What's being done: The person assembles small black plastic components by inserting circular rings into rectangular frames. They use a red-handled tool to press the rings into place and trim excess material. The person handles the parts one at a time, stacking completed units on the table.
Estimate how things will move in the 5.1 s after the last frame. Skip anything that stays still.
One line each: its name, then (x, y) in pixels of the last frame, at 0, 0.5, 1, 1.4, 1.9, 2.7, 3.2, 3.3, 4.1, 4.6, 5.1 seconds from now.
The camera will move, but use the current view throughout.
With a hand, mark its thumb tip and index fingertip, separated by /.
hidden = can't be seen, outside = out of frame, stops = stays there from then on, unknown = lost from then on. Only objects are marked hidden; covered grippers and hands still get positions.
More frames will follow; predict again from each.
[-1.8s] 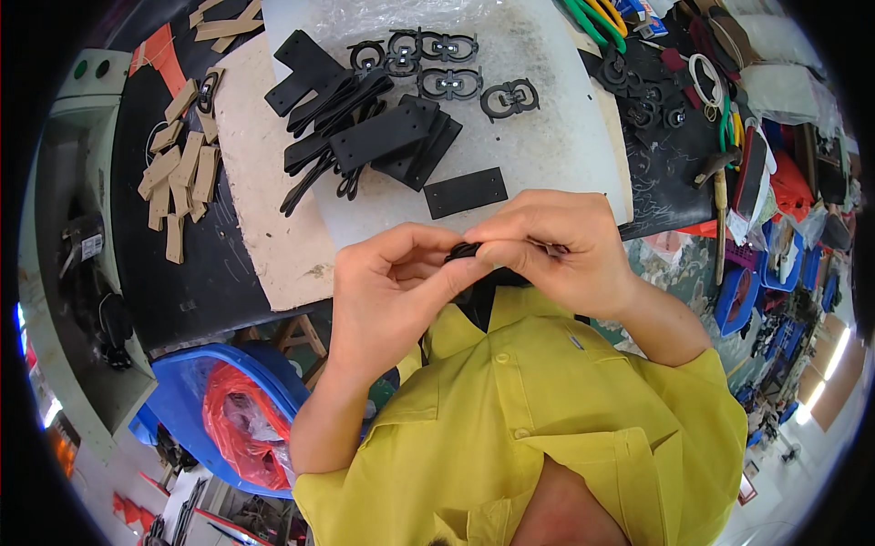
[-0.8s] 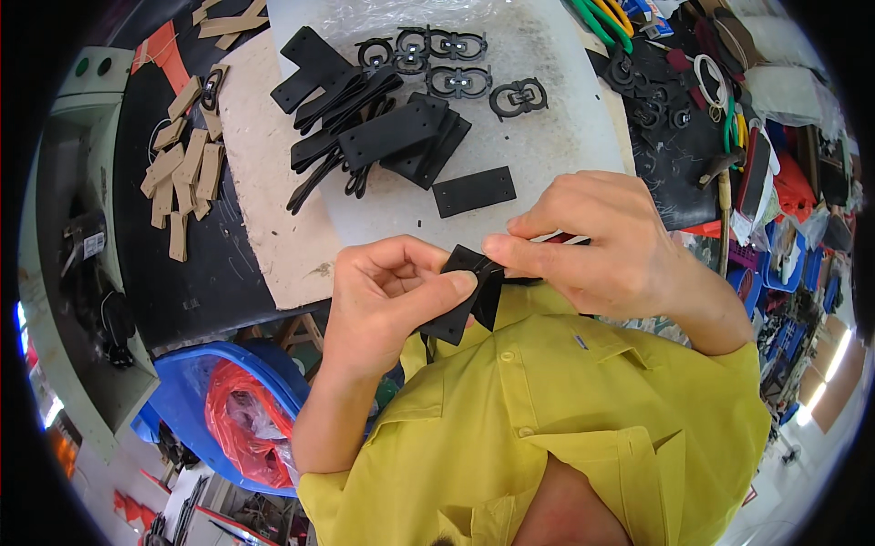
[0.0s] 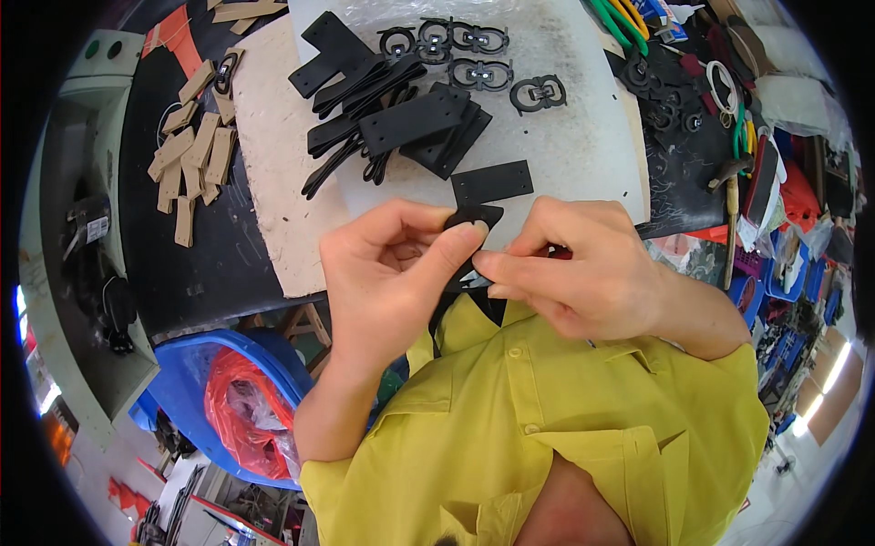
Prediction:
red-handled thread snips: (550, 255) (525, 197) (528, 184) (543, 235) (542, 208) (592, 191) (581, 176) (585, 179) (625, 148) (591, 242) (608, 204)
black plate with ring fitted: (468, 239) (452, 192) (453, 235) (450, 233) (430, 193) (474, 189) (502, 225) (515, 222) hidden hidden hidden
black double-ring buckle: (537, 93) (537, 93) (537, 93) (537, 93) (537, 93) (537, 93) (537, 93) (537, 93) (514, 181) (498, 205) (505, 213)
left hand: (466, 236)/(459, 220) (431, 203)/(424, 211) (434, 241)/(436, 227) (424, 233)/(432, 224) (408, 206)/(419, 185) (433, 223)/(445, 175) (466, 233)/(466, 215) (486, 225)/(478, 210) (525, 165)/(525, 137) (507, 190)/(497, 165) (510, 206)/(490, 168)
right hand: (515, 279)/(497, 267) (479, 221)/(466, 208) (524, 216)/(508, 164) (544, 248)/(525, 217) (540, 221)/(534, 193) (536, 221)/(523, 207) (546, 203)/(530, 210) (550, 205)/(540, 205) (572, 172)/(568, 161) (560, 224)/(560, 190) (553, 217)/(547, 185)

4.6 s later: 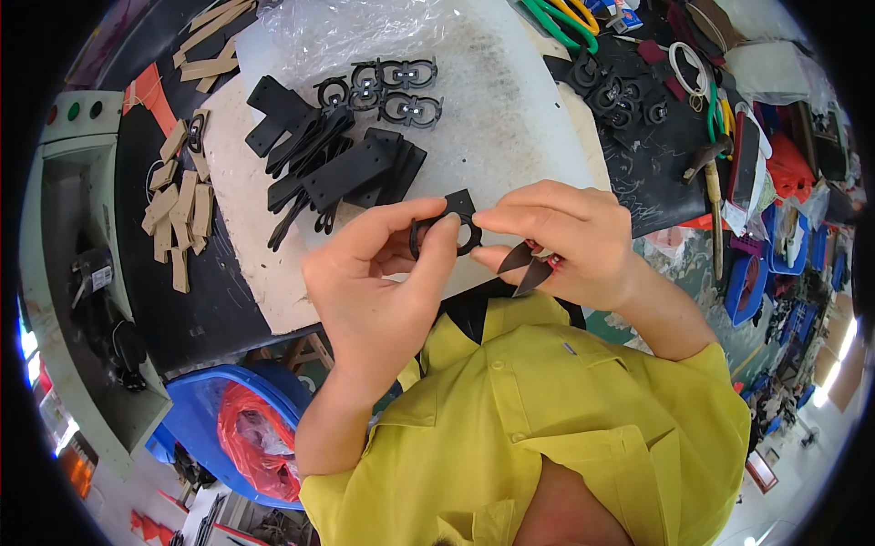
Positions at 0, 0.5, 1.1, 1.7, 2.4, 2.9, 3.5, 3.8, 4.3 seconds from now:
red-handled thread snips: (535, 263) (545, 225) (494, 314) (609, 248) (542, 251) (526, 287) (538, 247) (523, 230) (497, 324)
black double-ring buckle: (446, 236) (453, 243) (436, 271) (527, 224) (472, 274) (474, 288) (480, 269) (456, 254) hidden
black rectangular plate: (451, 206) (451, 206) (451, 206) (443, 219) (467, 251) (461, 271) (479, 271) (455, 248) (459, 252)
left hand: (443, 225)/(433, 201) (449, 239)/(427, 205) (426, 265)/(405, 261) (413, 232)/(406, 206) (433, 289)/(436, 254) (431, 273)/(441, 253) (463, 289)/(454, 244) (453, 273)/(422, 210) (413, 269)/(420, 234)
right hand: (506, 248)/(492, 219) (492, 244)/(478, 216) (494, 288)/(475, 258) (536, 254)/(534, 224) (491, 282)/(482, 260) (499, 283)/(489, 273) (476, 279)/(484, 250) (472, 269)/(484, 259) (482, 283)/(473, 276)

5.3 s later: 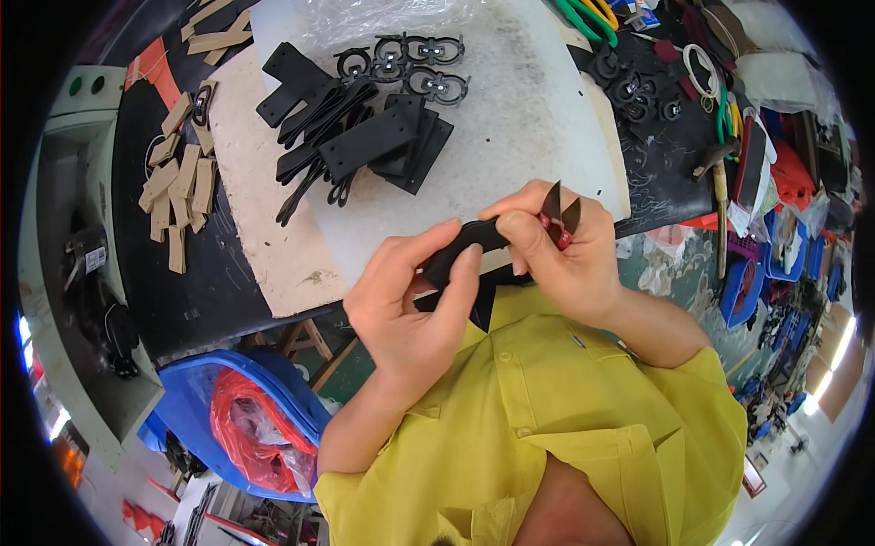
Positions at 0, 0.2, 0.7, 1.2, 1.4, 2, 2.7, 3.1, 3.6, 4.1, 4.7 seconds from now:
red-handled thread snips: (558, 222) (539, 244) (525, 239) (524, 236) (491, 242) (529, 194) (545, 227) (524, 229) (529, 238) (539, 212) (524, 249)
black rectangular plate: (468, 247) (481, 259) (447, 274) (450, 263) (415, 247) (411, 209) (463, 251) (443, 277) (462, 268) (473, 227) (468, 219)
left hand: (473, 258)/(451, 222) (486, 271)/(472, 232) (449, 258)/(452, 247) (441, 265)/(430, 242) (411, 232)/(412, 212) (394, 208)/(394, 192) (465, 268)/(465, 242) (438, 262)/(441, 251) (453, 261)/(452, 250) (459, 261)/(451, 213) (443, 256)/(441, 209)
right hand: (497, 227)/(490, 220) (503, 237)/(501, 223) (524, 250)/(506, 224) (519, 253)/(499, 236) (492, 260)/(477, 242) (462, 246)/(461, 226) (497, 240)/(509, 234) (520, 247)/(501, 208) (524, 247)/(511, 228) (483, 215)/(489, 202) (522, 258)/(501, 240)

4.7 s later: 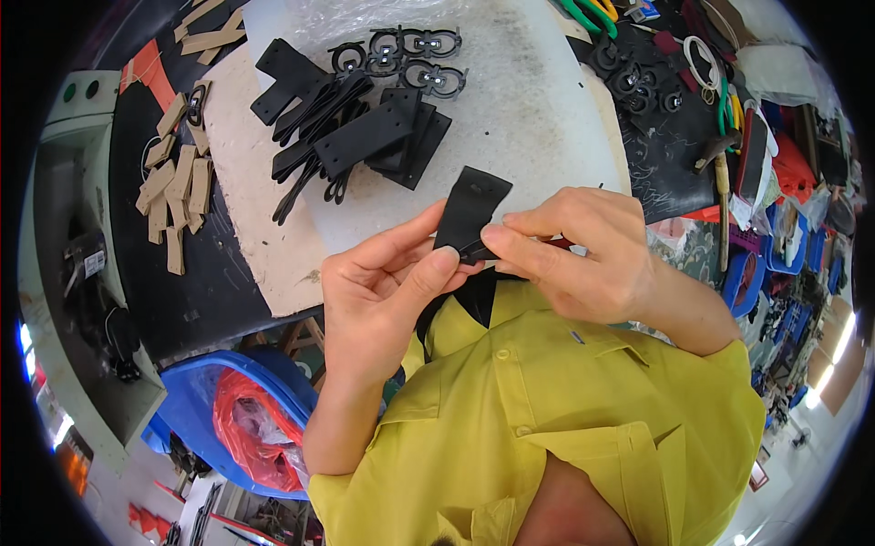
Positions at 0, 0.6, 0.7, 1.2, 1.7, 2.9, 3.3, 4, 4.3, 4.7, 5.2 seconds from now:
red-handled thread snips: (526, 244) (560, 175) (555, 156) (582, 137) (469, 93) (522, 269) (516, 218) (508, 286) (494, 319) (513, 145) (490, 249)
black double-ring buckle: hidden (484, 214) (481, 208) (516, 189) hidden hidden hidden hidden hidden hidden hidden
black rectangular plate: (469, 214) (488, 221) (478, 211) (509, 190) hidden hidden hidden hidden hidden hidden hidden
black double-ring buckle: (431, 78) (431, 78) (431, 78) (431, 78) (420, 80) (428, 242) (417, 237) (427, 254) (414, 257) (414, 183) (399, 247)
black rectangular plate: (361, 138) (361, 138) (361, 138) (361, 138) (361, 138) (361, 138) (361, 138) (361, 138) (361, 138) (356, 143) (408, 200)
left hand: (444, 252)/(441, 204) (432, 253)/(433, 230) (441, 247)/(421, 215) (455, 225)/(430, 193) (403, 183)/(400, 135) (432, 237)/(420, 221) (428, 229)/(405, 209) (430, 238)/(414, 226) (442, 260)/(428, 206) (324, 165)/(309, 140) (357, 226)/(366, 193)
right hand: (525, 253)/(503, 236) (519, 207)/(500, 207) (516, 187)/(493, 189) (553, 149)/(537, 148) (445, 86)/(467, 66) (476, 255)/(470, 223) (469, 241)/(469, 214) (487, 268)/(467, 233) (488, 264)/(452, 247) (449, 163)/(440, 156) (462, 231)/(434, 228)

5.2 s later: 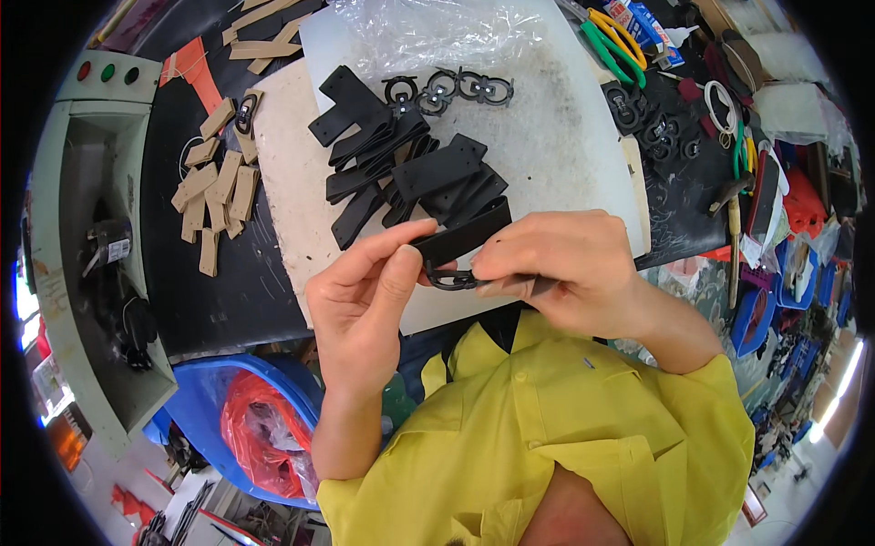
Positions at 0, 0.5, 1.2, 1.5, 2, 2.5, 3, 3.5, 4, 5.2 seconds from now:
red-handled thread snips: (530, 284) (579, 240) (564, 272) (560, 267) (530, 320) (580, 266) (566, 264) (573, 262) (560, 261) (528, 272)
black double-ring buckle: (455, 277) (511, 269) (507, 279) (511, 291) (499, 270) (487, 249) (489, 254) (496, 252) hidden hidden
black rectangular plate: (462, 236) (499, 246) (499, 268) (507, 285) (491, 255) (481, 265) (486, 270) (485, 273) (494, 304) (482, 297)
left hand: (415, 255)/(424, 226) (459, 281)/(456, 247) (500, 304)/(491, 260) (497, 301)/(496, 256) (470, 274)/(455, 224) (456, 293)/(449, 246) (451, 282)/(454, 254) (472, 290)/(465, 254) (490, 287)/(490, 261) (485, 285)/(476, 273)
right hand: (506, 266)/(486, 263) (513, 272)/(515, 243) (510, 291)/(517, 254) (508, 293)/(528, 273) (508, 282)/(506, 267) (519, 264)/(514, 239) (511, 256)/(511, 245) (521, 257)/(517, 249) (515, 260)/(518, 260) (545, 273)/(532, 259)

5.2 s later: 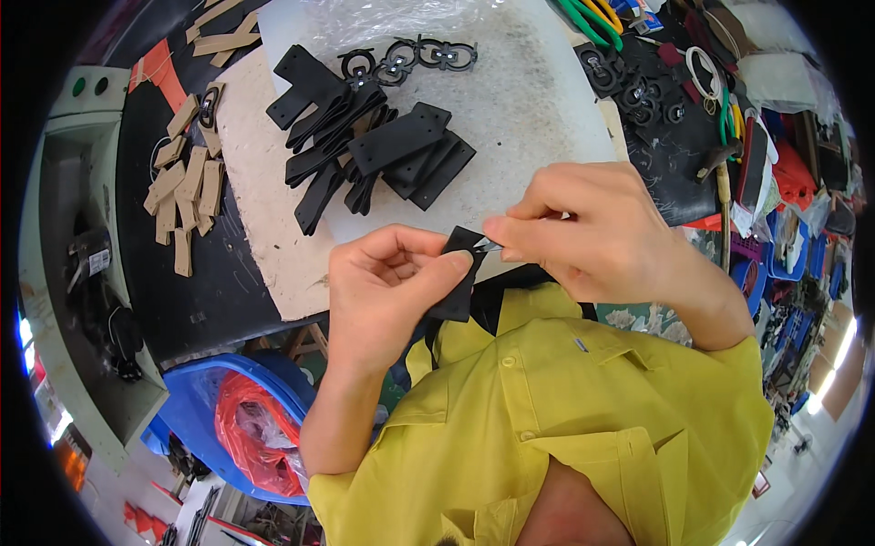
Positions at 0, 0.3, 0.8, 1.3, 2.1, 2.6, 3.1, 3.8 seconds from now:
red-handled thread snips: (503, 243) (500, 218) (503, 209) (506, 201) (528, 244) (514, 234) (512, 249) (570, 182)
black rectangular plate: (457, 274) (427, 240) (467, 228) (431, 216) (428, 237) (445, 241) (452, 211) (487, 229)
left hand: (457, 260)/(448, 248) (430, 235)/(418, 221) (459, 235)/(448, 225) (412, 232)/(397, 239) (405, 247)/(418, 246) (423, 257)/(421, 241) (407, 240)/(452, 223) (415, 238)/(428, 205)
right hand: (523, 244)/(506, 229) (513, 248)/(505, 226) (509, 276)/(503, 261) (464, 229)/(455, 208) (529, 257)/(509, 222) (522, 236)/(516, 222) (512, 254)/(494, 228) (525, 208)/(516, 222)

